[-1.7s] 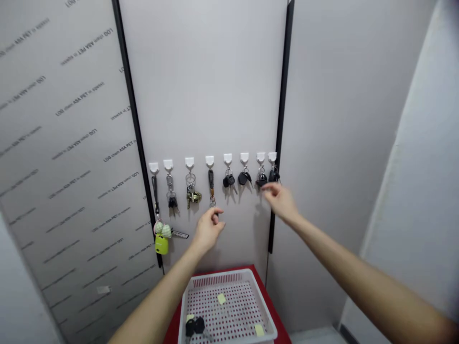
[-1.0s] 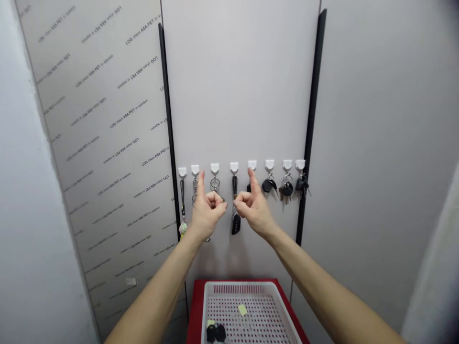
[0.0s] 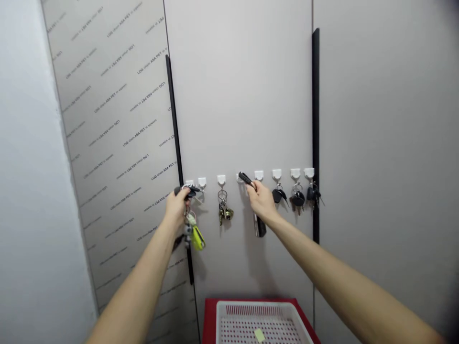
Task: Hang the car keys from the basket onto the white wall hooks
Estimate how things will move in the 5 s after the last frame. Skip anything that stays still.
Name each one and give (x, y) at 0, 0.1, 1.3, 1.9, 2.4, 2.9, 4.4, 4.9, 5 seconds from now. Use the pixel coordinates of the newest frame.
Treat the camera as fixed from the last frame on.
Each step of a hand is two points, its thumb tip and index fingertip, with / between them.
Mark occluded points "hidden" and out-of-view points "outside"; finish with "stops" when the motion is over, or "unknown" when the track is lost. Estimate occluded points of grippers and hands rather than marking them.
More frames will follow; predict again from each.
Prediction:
green charm keychain with black strap: (194, 229) (177, 225) (239, 324) stops
brass and silver key bunch: (224, 210) (224, 210) (227, 207) (256, 231) outside hidden hidden hidden hidden
black car fob with leather strap: (258, 218) (255, 219) outside stops
black-headed keys on ring: hidden hidden (261, 198) (245, 226) hidden hidden hidden hidden hidden
keys with wide black heads: (278, 195) (278, 195) (278, 195) (278, 195) (278, 195) hidden (296, 162) (287, 174) (290, 178)
black and silver key bunch: (297, 199) (297, 199) (297, 199) (297, 199) (297, 199) (297, 199) (298, 189) (294, 205) (291, 207)
small black key bunch: (313, 194) (313, 194) (313, 194) (313, 194) (312, 195) (302, 194) (302, 203) (298, 199) (294, 198)
left hand: (192, 190)/(189, 192) (189, 185)/(187, 185) (233, 211)/(222, 205) (252, 224)/(248, 227) unknown
right hand: (248, 187)/(248, 194) (244, 197)/(250, 202) (266, 205)/(271, 191) (262, 222)/(255, 222) (325, 211)/(328, 199) (320, 200)/(322, 189) (314, 201)/(301, 183) (308, 195)/(297, 179) (305, 194)/(294, 177)

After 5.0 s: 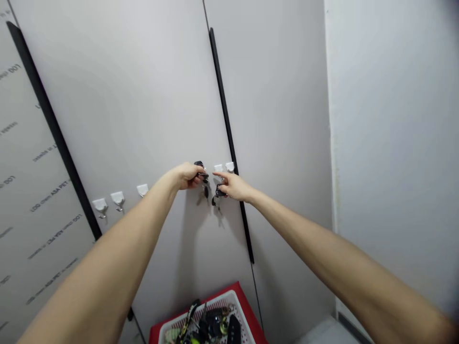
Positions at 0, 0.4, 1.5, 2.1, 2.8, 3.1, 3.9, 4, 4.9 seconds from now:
green charm keychain with black strap: (185, 331) (185, 331) (185, 331) (185, 331) outside outside (122, 319) (116, 298) (101, 287)
keys with wide black heads: (201, 177) (196, 196) hidden hidden hidden hidden hidden hidden hidden
black and silver key bunch: (215, 202) (207, 182) hidden hidden hidden hidden hidden hidden hidden
left hand: (205, 173)/(201, 172) (202, 187)/(196, 186) (192, 334)/(194, 328) (141, 218)/(150, 252) (177, 331)/(177, 327) (178, 321)/(181, 313) (121, 271)/(112, 277) (104, 256)/(98, 258) (103, 254)/(102, 244)
right hand: (220, 188)/(211, 173) (212, 186)/(205, 172) (205, 310)/(201, 314) (182, 206)/(180, 241) (180, 313)/(190, 326) (173, 309)/(175, 312) (109, 259)/(115, 251) (93, 244)/(99, 236) (112, 247)/(116, 244)

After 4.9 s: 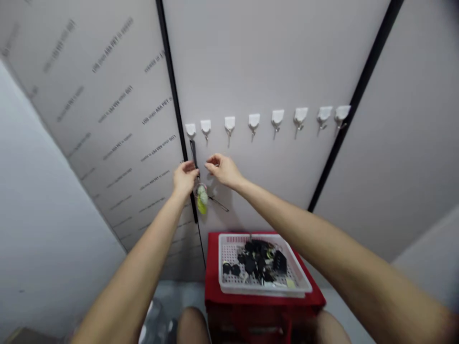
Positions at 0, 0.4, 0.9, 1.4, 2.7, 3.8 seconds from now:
black-headed keys on ring: hidden hidden (252, 251) (245, 250) (209, 157) (207, 156)
left hand: (198, 172)/(195, 165) (236, 243)/(239, 234) (247, 258)/(249, 259) (247, 241)/(247, 240) (207, 146)/(206, 147) (250, 258)/(251, 249)
right hand: (207, 169)/(207, 168) (260, 252)/(253, 248) (267, 255)/(262, 257) (252, 251)/(246, 249) (213, 146)/(212, 143) (275, 251)/(270, 249)

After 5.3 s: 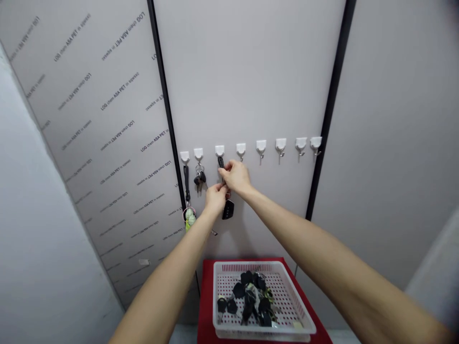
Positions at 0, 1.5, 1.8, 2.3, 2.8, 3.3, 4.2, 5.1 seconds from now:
black keys with metal clip: hidden hidden hidden hidden hidden hidden (251, 285) (256, 274)
small black key bunch: hidden (242, 266) (244, 259) (245, 193) (241, 172) stops
left hand: (227, 187)/(230, 190) (237, 270)/(242, 263) (238, 255)/(244, 257) (241, 187)/(245, 186) (238, 175)/(243, 167) (252, 289)/(255, 277) (243, 287)/(242, 285) (257, 260)/(253, 262)
right hand: (220, 170)/(223, 172) (250, 273)/(241, 258) (249, 261)/(246, 257) (250, 184)/(249, 189) (247, 161)/(244, 165) (267, 286)/(260, 282) (261, 285)/(258, 284) (252, 263)/(253, 262)

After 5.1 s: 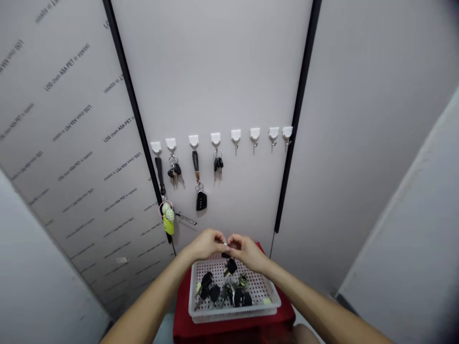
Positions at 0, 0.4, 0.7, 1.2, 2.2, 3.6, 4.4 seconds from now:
black keys with metal clip: (229, 260) (238, 203) (240, 167) stops
brass and silver key bunch: (241, 284) (241, 284) (241, 284) (241, 284) hidden (245, 233) (256, 165)
left hand: (229, 247)/(226, 249) (234, 220)/(234, 207) (241, 187)/(242, 173) (235, 192)/(235, 179) (222, 280)/(227, 280) (243, 211)/(244, 213) (245, 187)/(250, 177)
right hand: (225, 250)/(226, 249) (235, 198)/(237, 198) (238, 151)/(240, 153) (239, 152)/(240, 152) (246, 284)/(236, 276) (245, 214)/(247, 220) (260, 149)/(260, 152)

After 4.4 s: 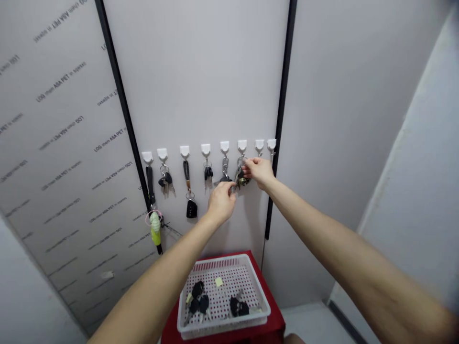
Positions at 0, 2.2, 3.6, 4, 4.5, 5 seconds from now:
black and silver key bunch: (239, 307) (239, 307) (239, 239) (255, 207) (274, 158) (272, 165)
left hand: (232, 196)/(237, 186) (246, 220)/(250, 211) (235, 237)/(236, 235) (242, 217)/(248, 209) (261, 186)/(269, 173) (229, 203)/(233, 190)
right hand: (246, 159)/(246, 162) (269, 164)/(267, 163) (240, 239)/(240, 241) (258, 199)/(257, 202) (278, 151)/(277, 154) (283, 163)/(279, 164)

